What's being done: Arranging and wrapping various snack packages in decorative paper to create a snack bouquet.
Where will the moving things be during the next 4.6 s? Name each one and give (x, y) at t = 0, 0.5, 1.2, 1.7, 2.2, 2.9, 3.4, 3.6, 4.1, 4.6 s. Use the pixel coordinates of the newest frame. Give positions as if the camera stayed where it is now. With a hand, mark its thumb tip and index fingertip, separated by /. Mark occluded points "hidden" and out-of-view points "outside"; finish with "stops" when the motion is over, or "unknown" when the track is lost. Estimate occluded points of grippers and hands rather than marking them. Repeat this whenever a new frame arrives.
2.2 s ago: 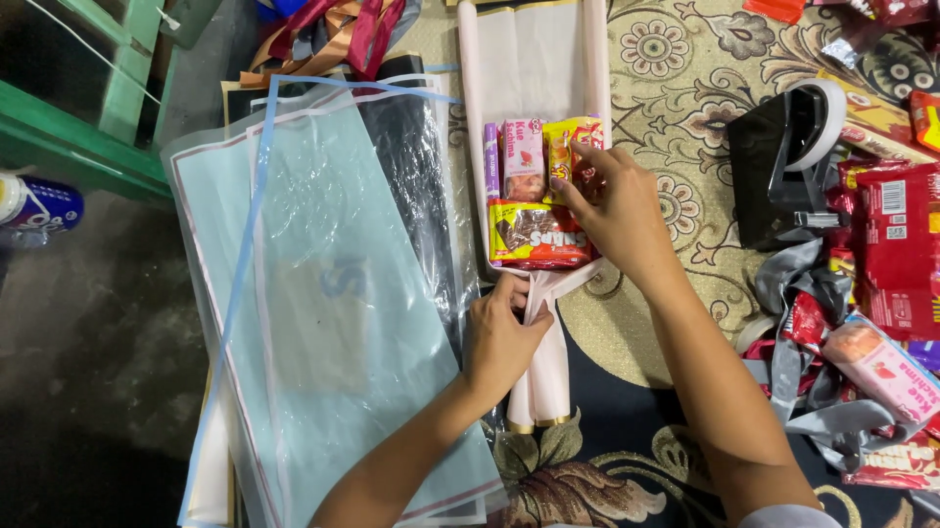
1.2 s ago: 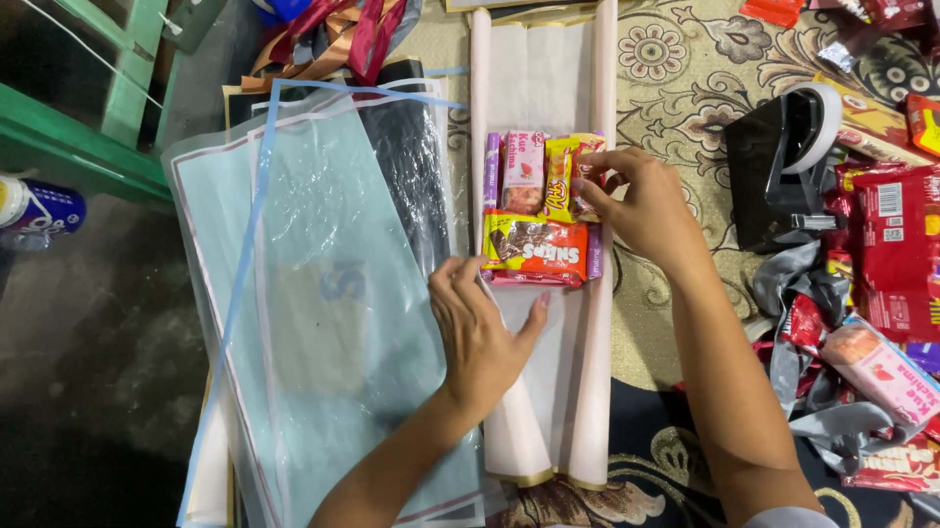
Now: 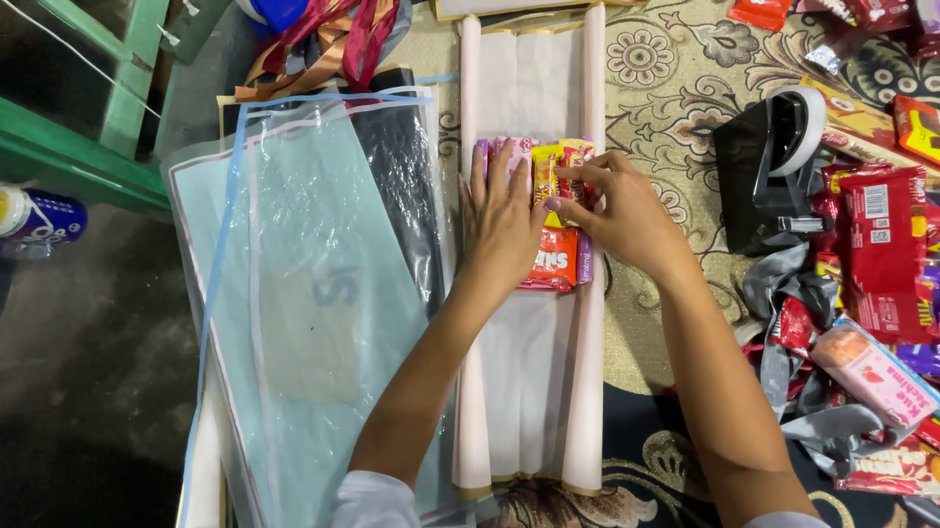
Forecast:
left hand: (547, 201)/(529, 165) (557, 207)/(554, 164) (558, 208)/(550, 160) (557, 208)/(574, 174) (546, 215)/(572, 186) stops
right hand: (556, 203)/(561, 172) (572, 212)/(563, 178) (590, 211)/(579, 161) (587, 211)/(581, 155) (742, 163)/(745, 162) (809, 199)/(815, 226) (830, 229)/(834, 256) (822, 259)/(815, 270) (823, 261)/(817, 271) (773, 205)/(773, 212)

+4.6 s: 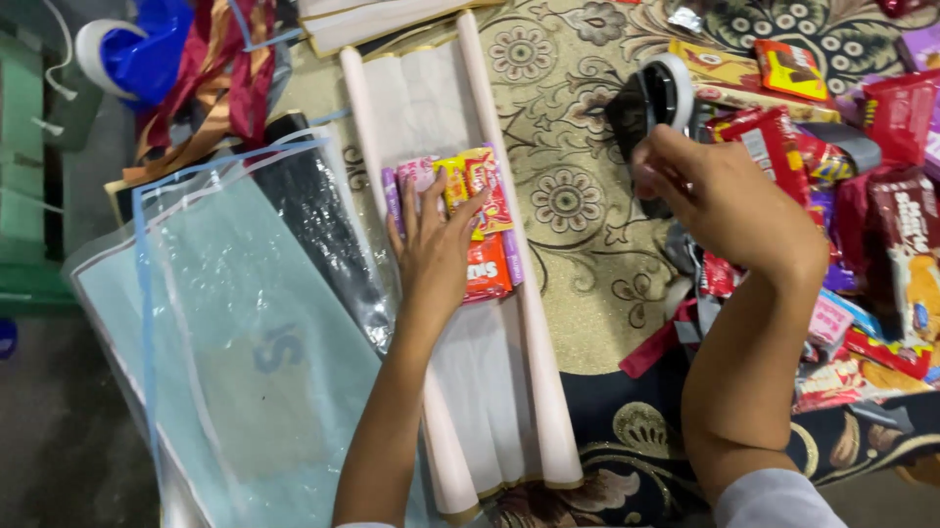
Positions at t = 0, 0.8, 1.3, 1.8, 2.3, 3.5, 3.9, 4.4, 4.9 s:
left hand: (468, 224)/(485, 195) (458, 240)/(482, 196) (456, 242)/(481, 197) (463, 242)/(480, 197) (463, 239)/(481, 198) stops
right hand: (656, 179)/(656, 187) (463, 106)/(463, 141) (460, 160)/(470, 156) (458, 159)/(464, 150) (455, 152)/(459, 151) (447, 138)/(448, 133) (446, 158)/(458, 151) (448, 167)/(459, 152) (451, 157)/(459, 158)

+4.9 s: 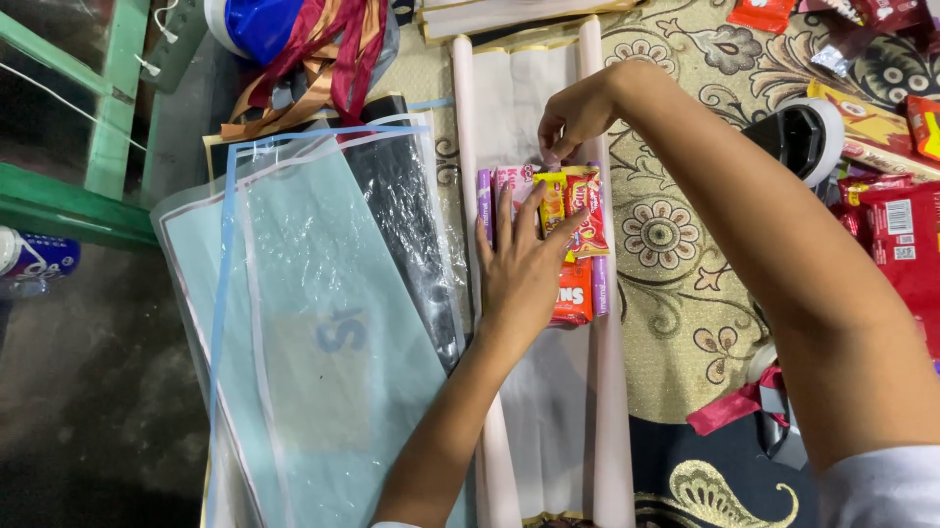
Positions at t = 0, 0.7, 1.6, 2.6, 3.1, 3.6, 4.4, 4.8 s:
clear wrapping sheet with blue border: (336, 358) (336, 358) (336, 358) (321, 370) (329, 363) stops
left hand: (557, 250)/(585, 212) (548, 256)/(580, 212) (563, 242)/(575, 190) (414, 227)/(374, 212) (409, 229)/(384, 183) (500, 395)/(470, 336) (546, 404)/(520, 350) (538, 394)/(523, 337)
right hand: (551, 166)/(557, 168) (551, 172)/(556, 158) (546, 160)/(566, 176) (502, 277)/(496, 235) (529, 291)/(529, 222) (572, 410)/(625, 345) (580, 423)/(586, 346) (568, 405)/(579, 344)

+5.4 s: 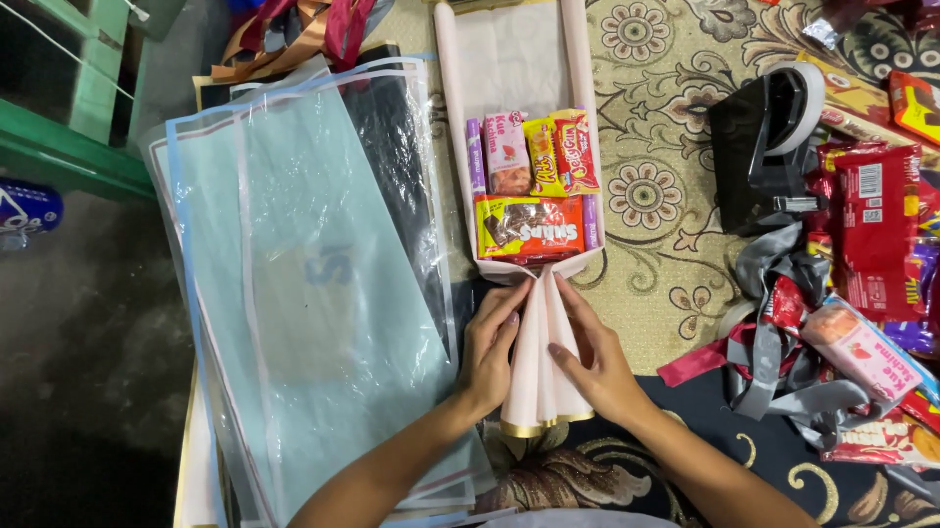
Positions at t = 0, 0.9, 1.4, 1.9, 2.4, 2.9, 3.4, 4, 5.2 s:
snack bouquet in pale pink gold-edged paper: (535, 223) (526, 222) (529, 204) (530, 218) stops
clear wrapping sheet with blue border: (317, 299) (317, 299) (317, 299) (317, 299) (298, 309) (335, 300) (328, 291) stops
left hand: (512, 312)/(530, 278) (504, 314)/(517, 275) (493, 296)/(495, 272) (508, 307)/(506, 269) (489, 289)/(405, 246) (476, 283)/(488, 251) (531, 268)/(544, 235) (557, 259)/(548, 269) (548, 262)/(544, 262)
right hand: (555, 346)/(557, 273) (545, 287)/(521, 278) (530, 247)/(535, 247) (530, 274)/(543, 267) (538, 284)/(544, 272) (535, 277)/(543, 266) (541, 290)/(547, 282) (552, 293)/(555, 290) (540, 282)/(541, 278)

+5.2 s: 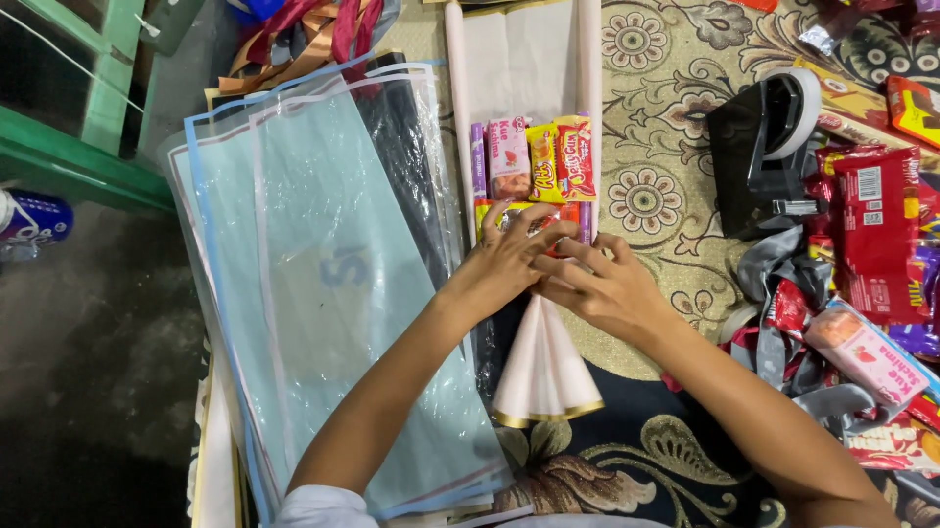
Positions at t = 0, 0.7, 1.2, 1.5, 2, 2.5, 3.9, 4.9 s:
left hand: (552, 266)/(548, 266) (546, 273)/(530, 278) (539, 267)/(544, 274) (540, 268)/(540, 273) (546, 270)/(537, 280) (547, 268)/(541, 279) (533, 269)/(551, 284) (530, 273)/(543, 287)
right hand: (544, 286)/(544, 282) (566, 284)/(569, 275) (569, 311)/(546, 295) (568, 323)/(540, 285) (576, 310)/(579, 269) (760, 234)/(748, 221) (814, 148)/(803, 167) (809, 251)/(801, 267)

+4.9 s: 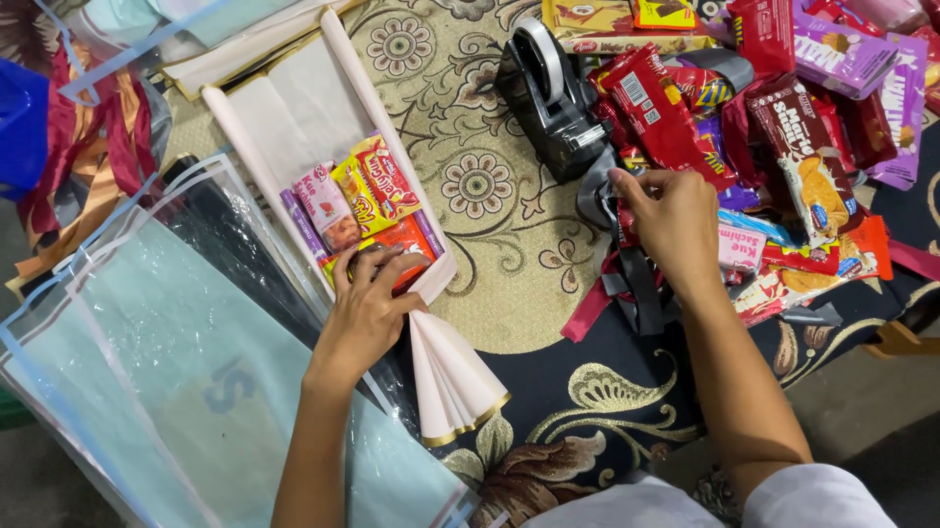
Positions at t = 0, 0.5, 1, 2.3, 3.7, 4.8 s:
snack bouquet in pale pink gold-edged paper: (378, 251) (377, 252) (376, 252) (367, 268) (366, 268) (378, 264)
left hand: (401, 307)/(415, 315) (400, 307)/(414, 315) (401, 304)/(413, 314) (413, 297)/(397, 310) (419, 309)/(405, 299) (397, 360)/(403, 305)
right hand: (610, 177)/(615, 191) (592, 159)/(589, 161) (604, 161)/(610, 160) (386, 363)/(377, 336) (387, 351)/(379, 330) (408, 333)/(420, 314)

